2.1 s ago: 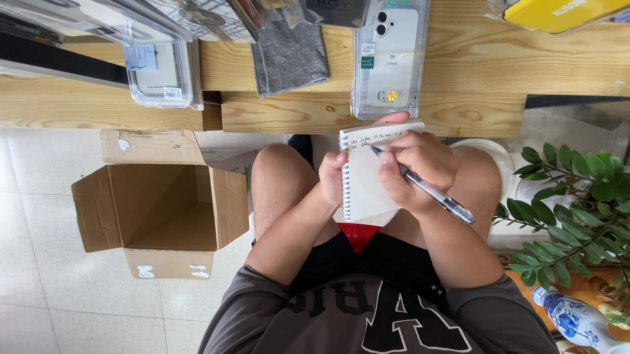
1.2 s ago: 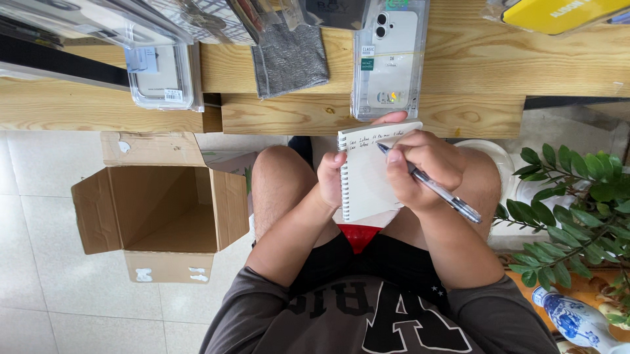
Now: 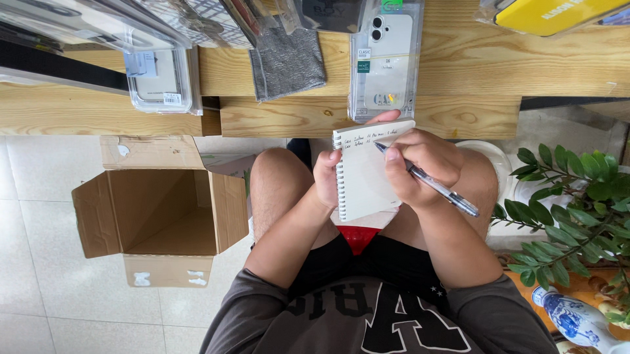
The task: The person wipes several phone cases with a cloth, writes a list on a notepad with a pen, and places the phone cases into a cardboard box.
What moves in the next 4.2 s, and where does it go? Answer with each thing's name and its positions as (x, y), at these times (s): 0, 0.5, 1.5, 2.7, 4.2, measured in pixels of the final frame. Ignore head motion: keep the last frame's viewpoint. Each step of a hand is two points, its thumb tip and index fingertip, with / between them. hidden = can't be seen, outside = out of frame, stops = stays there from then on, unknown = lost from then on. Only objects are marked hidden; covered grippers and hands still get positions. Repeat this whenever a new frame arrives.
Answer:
small spiral notepad: (372, 171) (320, 138) (317, 141) (303, 128) (330, 124)
black and clear pen: (426, 179) (498, 134) (451, 116) (474, 104) (433, 94)
bundle of packaged clear phone cases: (385, 62) (385, 62) (392, 76) (399, 53) (393, 45)
left hand: (332, 158)/(397, 107) (273, 125)/(319, 74) (271, 123)/(312, 78) (257, 110)/(300, 64) (296, 96)/(332, 63)
right hand: (388, 144)/(399, 164) (495, 100)/(479, 83) (424, 83)/(425, 90) (430, 80)/(428, 82) (403, 80)/(417, 64)

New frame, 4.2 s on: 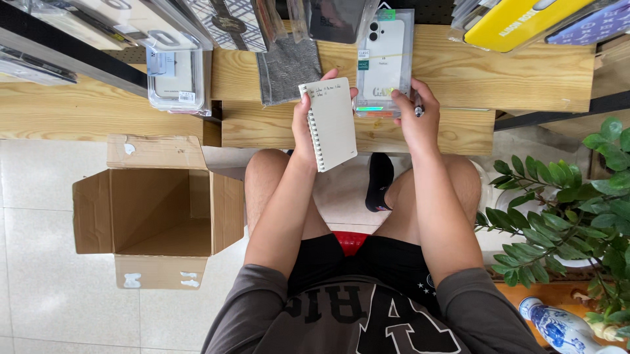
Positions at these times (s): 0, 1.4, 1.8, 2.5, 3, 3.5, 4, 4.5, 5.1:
small spiral notepad: (330, 124) (358, 166) stops
black and clear pen: (418, 104) (406, 169) (406, 169) (409, 168) stops
left hand: (302, 96)/(332, 72) (319, 147)/(379, 111) (318, 147)/(381, 110) (317, 145)/(380, 107) (316, 145)/(381, 108) (317, 145)/(381, 106) (318, 145)/(381, 107) (316, 146)/(381, 105) (315, 144)/(376, 107)
right hand: (393, 91)/(404, 79) (373, 138)/(380, 149) (373, 138)/(380, 151) (375, 137)/(381, 150) (378, 135)/(385, 150) (380, 132)/(388, 153) stops

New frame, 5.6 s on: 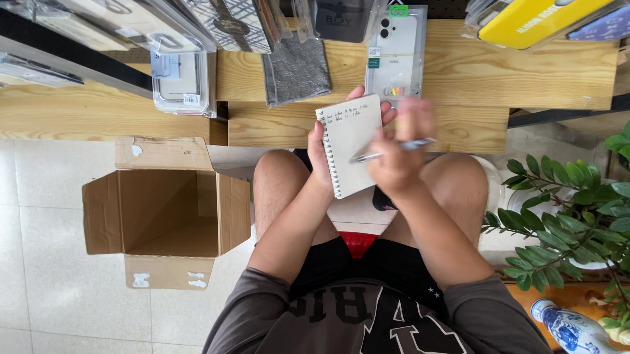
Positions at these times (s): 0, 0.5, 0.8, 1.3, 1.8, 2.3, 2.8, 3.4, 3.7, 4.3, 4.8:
small spiral notepad: (352, 146) (378, 134) (482, 91) (472, 70) (457, 82) stops
black and clear pen: (393, 150) (440, 153) (512, 129) (487, 82) (447, 76) stops
bundle of packaged clear phone cases: (396, 57) (396, 57) (396, 57) (395, 75) (380, 117) (370, 200) (347, 207) (182, 266) (157, 255) (220, 204) (224, 197)
open cardboard box: (167, 212) (167, 212) (167, 212) (167, 212) (167, 212) (167, 212) (203, 206) (207, 210) stops
left hand: (314, 126)/(361, 90) (349, 119)/(365, 84) (353, 94)/(343, 87) (379, 104)/(356, 86) (353, 142)/(354, 122) (277, 209)/(264, 203) (263, 225)/(258, 212) (185, 254)/(175, 223) (178, 233)/(171, 210) (226, 195)/(217, 189) (225, 189)/(216, 180)
right hand: (380, 127)/(379, 142) (413, 134)/(409, 141) (507, 103)/(497, 114) (479, 86)/(487, 71) (452, 92)/(456, 82) (398, 194)/(379, 166) (383, 209)/(365, 182) (231, 266)/(236, 219) (240, 260)/(238, 211) (351, 211)/(340, 201) (353, 206)/(348, 203)

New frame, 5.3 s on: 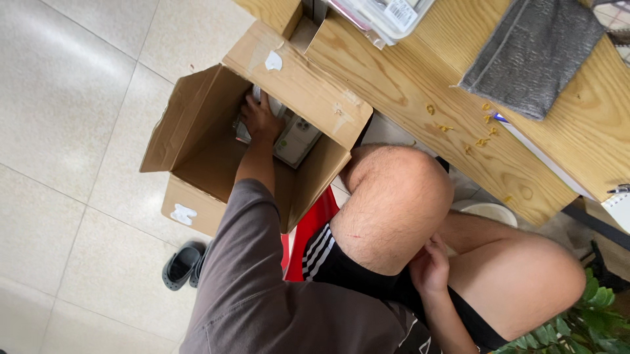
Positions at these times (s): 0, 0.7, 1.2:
bundle of packaged clear phone cases: (258, 113) (247, 122) (270, 168)
left hand: (283, 121)/(263, 90) (280, 122)/(262, 97) (321, 211)/(320, 180)
right hand: (424, 242)/(420, 233) (414, 239)/(409, 234) (417, 247)/(407, 217)

